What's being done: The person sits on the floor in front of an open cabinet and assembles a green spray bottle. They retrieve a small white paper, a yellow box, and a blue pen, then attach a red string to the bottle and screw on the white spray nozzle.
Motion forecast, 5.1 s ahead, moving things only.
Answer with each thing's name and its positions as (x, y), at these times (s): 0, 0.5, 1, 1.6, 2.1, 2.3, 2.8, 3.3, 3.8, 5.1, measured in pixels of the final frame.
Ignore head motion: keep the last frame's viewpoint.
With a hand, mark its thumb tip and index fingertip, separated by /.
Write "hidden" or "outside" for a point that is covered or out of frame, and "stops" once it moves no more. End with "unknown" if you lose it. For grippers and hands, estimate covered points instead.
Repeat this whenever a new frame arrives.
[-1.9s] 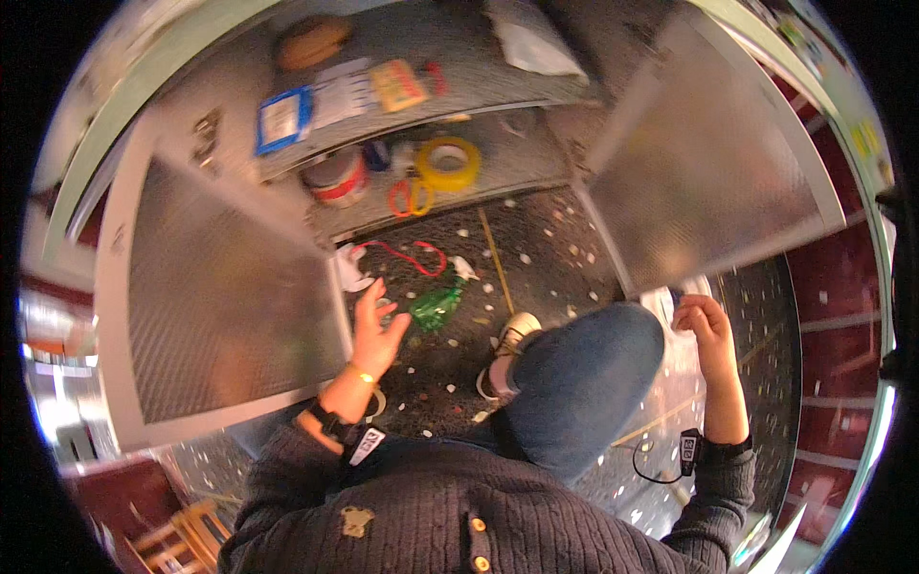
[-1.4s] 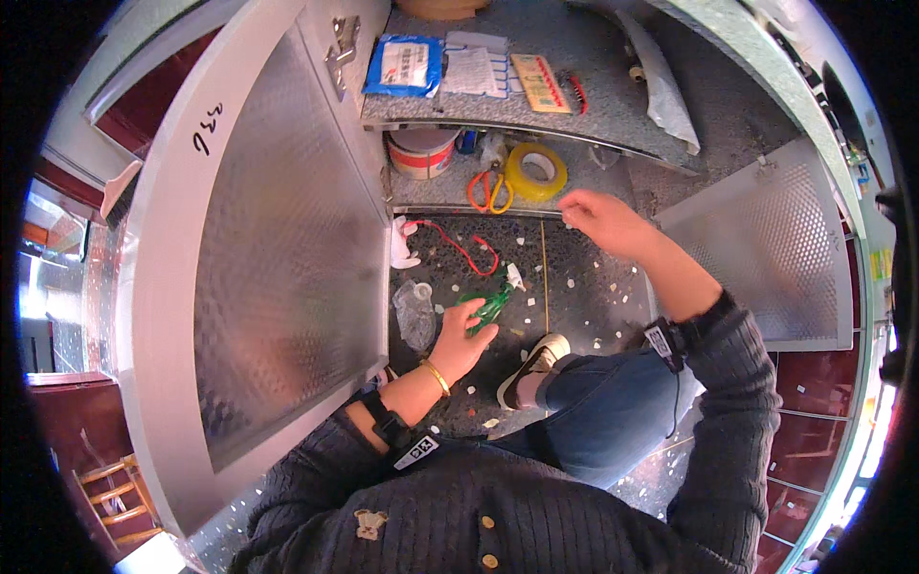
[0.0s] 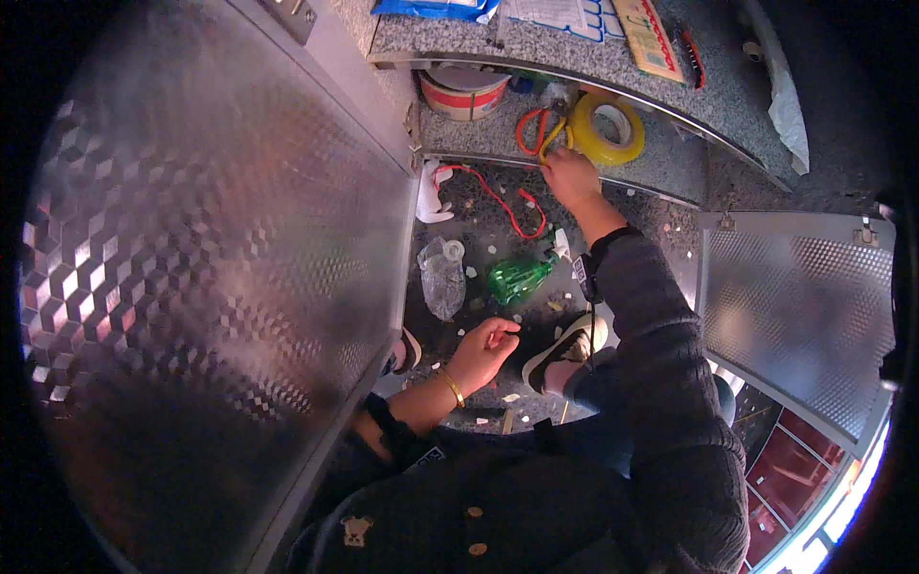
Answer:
large yellow tape roll: (607, 128) (608, 126) (612, 150) (744, 125) (740, 86) (742, 94) stops
white glove with orange cuff: (432, 192) (432, 192) (432, 192) (432, 192) (432, 192) (432, 192) (432, 192) (432, 192) (433, 195) (486, 363)
left hand: (517, 343)/(518, 332) (516, 342)/(517, 332) (521, 342)/(524, 332) (530, 342)/(531, 331) (534, 341)/(536, 331) (532, 342)/(531, 332) (524, 342)/(526, 333) (520, 347)/(523, 339) (500, 351)/(505, 345) (495, 365)/(480, 343)
right hand: (548, 169)/(552, 158) (585, 153)/(597, 131) (606, 178)/(616, 161) (771, 174)/(769, 152) (723, 105)/(723, 96) (600, 560)/(562, 527) outside (470, 232)/(457, 229) (431, 222)/(431, 212) (466, 246)/(465, 240)

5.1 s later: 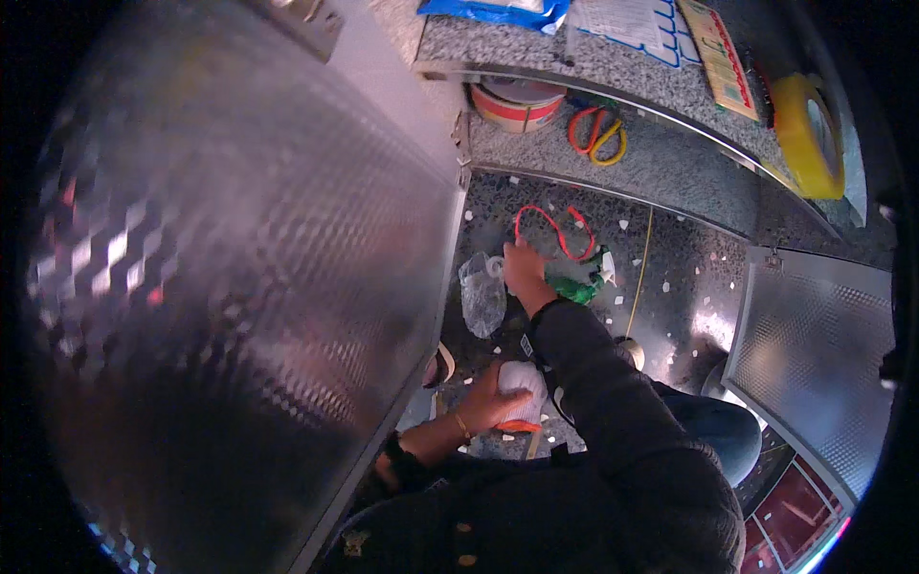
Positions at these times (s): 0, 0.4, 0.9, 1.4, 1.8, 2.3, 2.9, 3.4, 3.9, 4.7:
white glove with orange cuff: (521, 393) (528, 386) (524, 387) (529, 386) (533, 366) (564, 342) (811, 45) outside stops
small clear tape roll: (495, 265) (495, 265) (519, 270) (651, 171) hidden hidden hidden hidden hidden hidden
left hand: (530, 394)/(517, 368) (532, 387)/(516, 361) (531, 388)/(515, 361) (536, 385)/(524, 361) (533, 359)/(520, 336) (516, 350)/(517, 326) (532, 350)/(538, 345) (537, 362)/(543, 356) (535, 367)/(541, 363) (524, 369)/(529, 366)
right hand: (509, 260)/(508, 254) (530, 260)/(532, 249) (518, 269)/(524, 264) (633, 186)/(638, 167) (555, 315)/(544, 316) (580, 370)/(572, 338) unknown

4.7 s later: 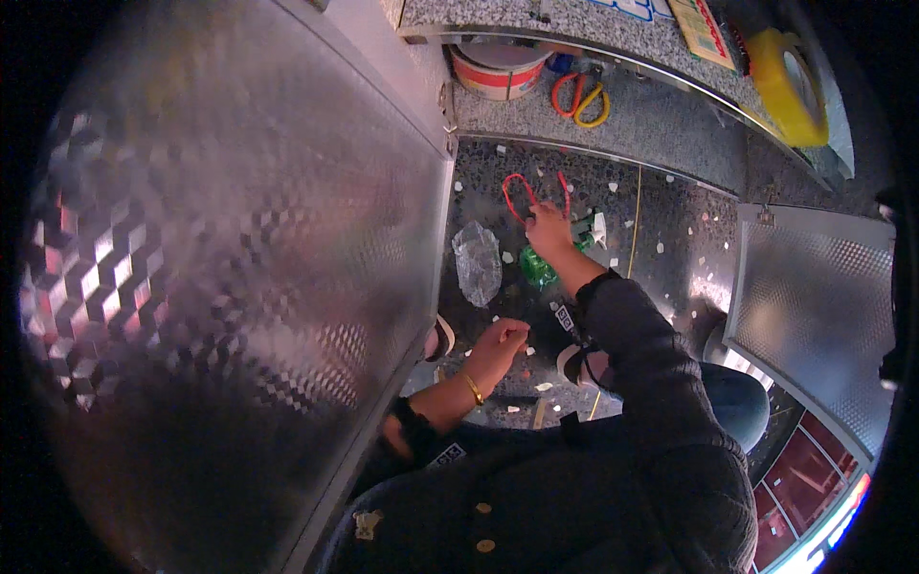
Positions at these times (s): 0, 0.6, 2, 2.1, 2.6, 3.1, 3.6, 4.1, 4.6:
red ribbon: (534, 197) (534, 197) (537, 341) (569, 307) (548, 293) (547, 285) (541, 278) (572, 285) (582, 304)
crumpled clear plastic bag: (477, 264) (503, 265) hidden hidden hidden hidden hidden hidden hidden
left hand: (524, 331)/(528, 329) (532, 331)/(536, 329) (543, 336)/(571, 327) (547, 336)/(576, 330) (509, 286)/(525, 287) (495, 279)/(502, 262) (466, 265)/(463, 236) (540, 300)/(519, 275) (570, 331)/(569, 330)
right hand: (523, 222)/(531, 211) (522, 248)/(535, 250) (581, 341)/(569, 317) (562, 351)/(544, 343) (568, 357)/(552, 366) (569, 350)/(559, 363) (579, 342)/(577, 356) (604, 325)/(608, 321) (603, 327)/(599, 316)

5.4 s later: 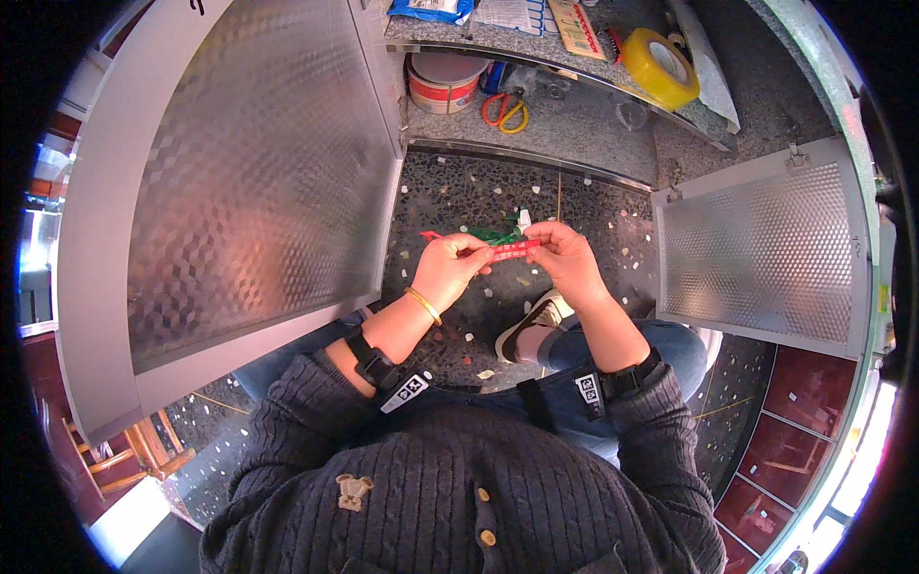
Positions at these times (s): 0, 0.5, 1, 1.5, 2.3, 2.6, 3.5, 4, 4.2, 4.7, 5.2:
red ribbon: (510, 251) (507, 250) (492, 256) (506, 264) (499, 262) (493, 275) (506, 248) (502, 258) (498, 267) (510, 237) (517, 6)
left hand: (490, 251)/(491, 253) (492, 252)/(494, 256) (468, 222)/(480, 237) (505, 277)/(507, 278) (487, 256)/(489, 262) (491, 259)/(497, 263) (491, 260)/(487, 248) (505, 273)/(498, 263) (505, 267)/(493, 262) (505, 267)/(483, 227) (496, 262)/(484, 237)
right hand: (531, 250)/(527, 235) (530, 248)/(529, 241) (528, 279)/(519, 277) (530, 249)/(526, 245) (510, 260)/(510, 256) (506, 272)/(507, 261) (541, 233)/(538, 236) (515, 257)/(515, 258) (516, 260)/(518, 264) (542, 220)/(541, 229) (560, 68)/(551, 71)

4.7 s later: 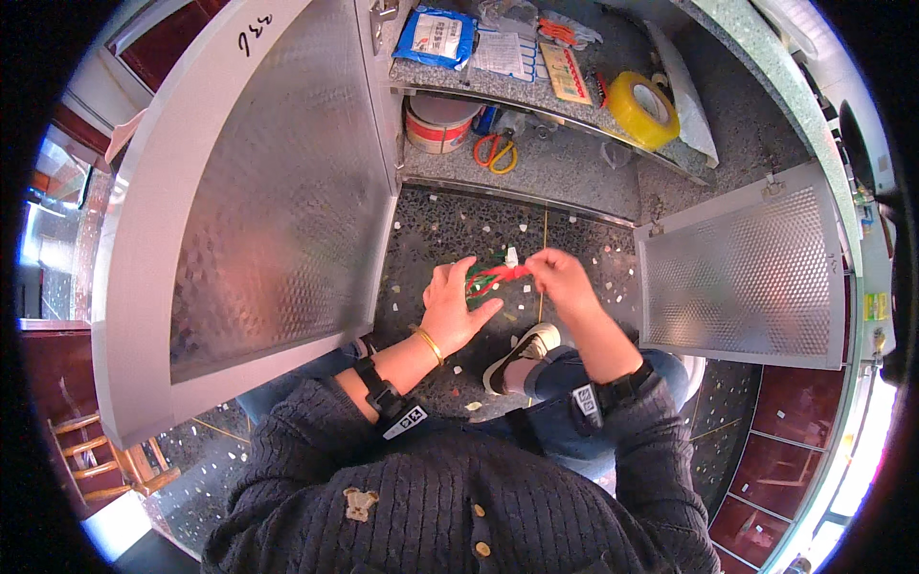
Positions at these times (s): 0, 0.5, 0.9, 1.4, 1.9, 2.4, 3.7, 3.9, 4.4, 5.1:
red ribbon: (501, 274) (514, 56) (514, 56) (514, 56) (514, 56) (514, 56) (514, 56) (514, 56) (514, 56) hidden
green plastic bottle: (480, 281) (480, 281) (480, 281) (480, 281) (480, 281) (460, 280) (441, 291) (439, 301) (434, 334) (439, 311)
white spray nozzle with tube: (511, 257) (511, 257) (511, 257) (511, 257) (511, 257) hidden (562, 276) (561, 279) (527, 312) hidden
left hand: (495, 302)/(475, 265) (487, 298)/(476, 274) (481, 303)/(474, 286) (479, 309)/(477, 301) (465, 312)/(465, 306) (474, 312)/(471, 305) (473, 291)/(467, 265) (470, 292)/(464, 263) (497, 332)/(507, 292) (486, 322)/(484, 288)
right hand: (530, 258)/(529, 266) (550, 113)/(542, 116) (511, 221)/(508, 224) (486, 186)/(489, 184) (507, 280)/(499, 272) (500, 287)/(500, 287) (553, 281)/(552, 275) (551, 275)/(547, 271) (517, 302)/(509, 298) (485, 295)/(487, 275)

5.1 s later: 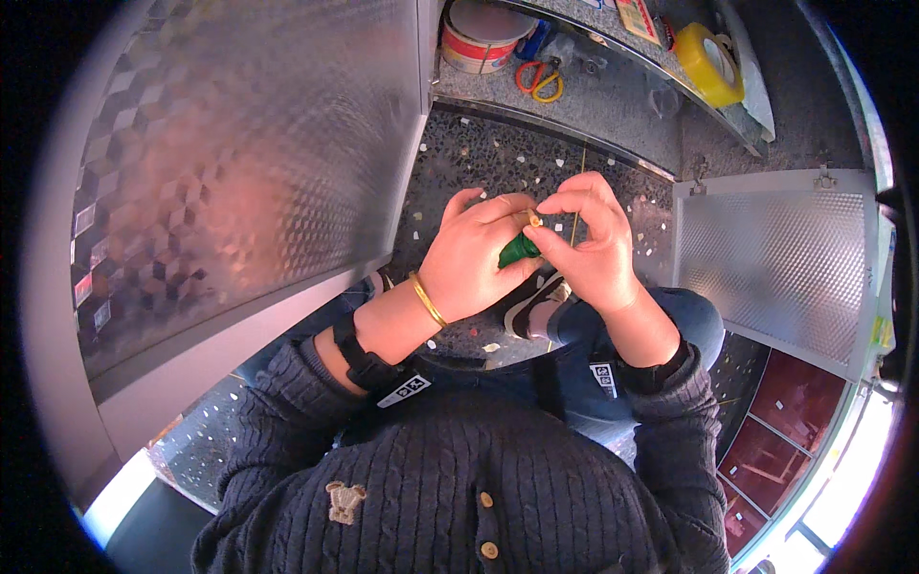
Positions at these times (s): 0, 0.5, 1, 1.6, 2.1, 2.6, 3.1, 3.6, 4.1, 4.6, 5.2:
green plastic bottle: (517, 250) (520, 246) (521, 252) (528, 256) (539, 254) (534, 243) (499, 220) (512, 223) (525, 227) (530, 229) (536, 231)
white spray nozzle with tube: hidden hidden hidden (502, 189) (520, 197) (497, 167) (472, 154) (469, 158) (475, 165) (482, 161) (496, 167)
left hand: (533, 262)/(535, 223) (531, 264)/(533, 225) (533, 272)/(536, 233) (533, 277)/(536, 240) (538, 286)/(544, 245) (530, 266)/(538, 230) (520, 251)/(528, 217) (518, 252)/(523, 213) stops
right hand: (537, 231)/(545, 207) (532, 230)/(534, 213) (533, 227)/(541, 217) (540, 244)/(540, 226) (543, 243)/(550, 233) (538, 247)/(543, 233) (541, 231)/(539, 235) (538, 233)/(543, 212) (580, 188)/(547, 200) (584, 187)/(579, 209) (566, 192)/(564, 187)

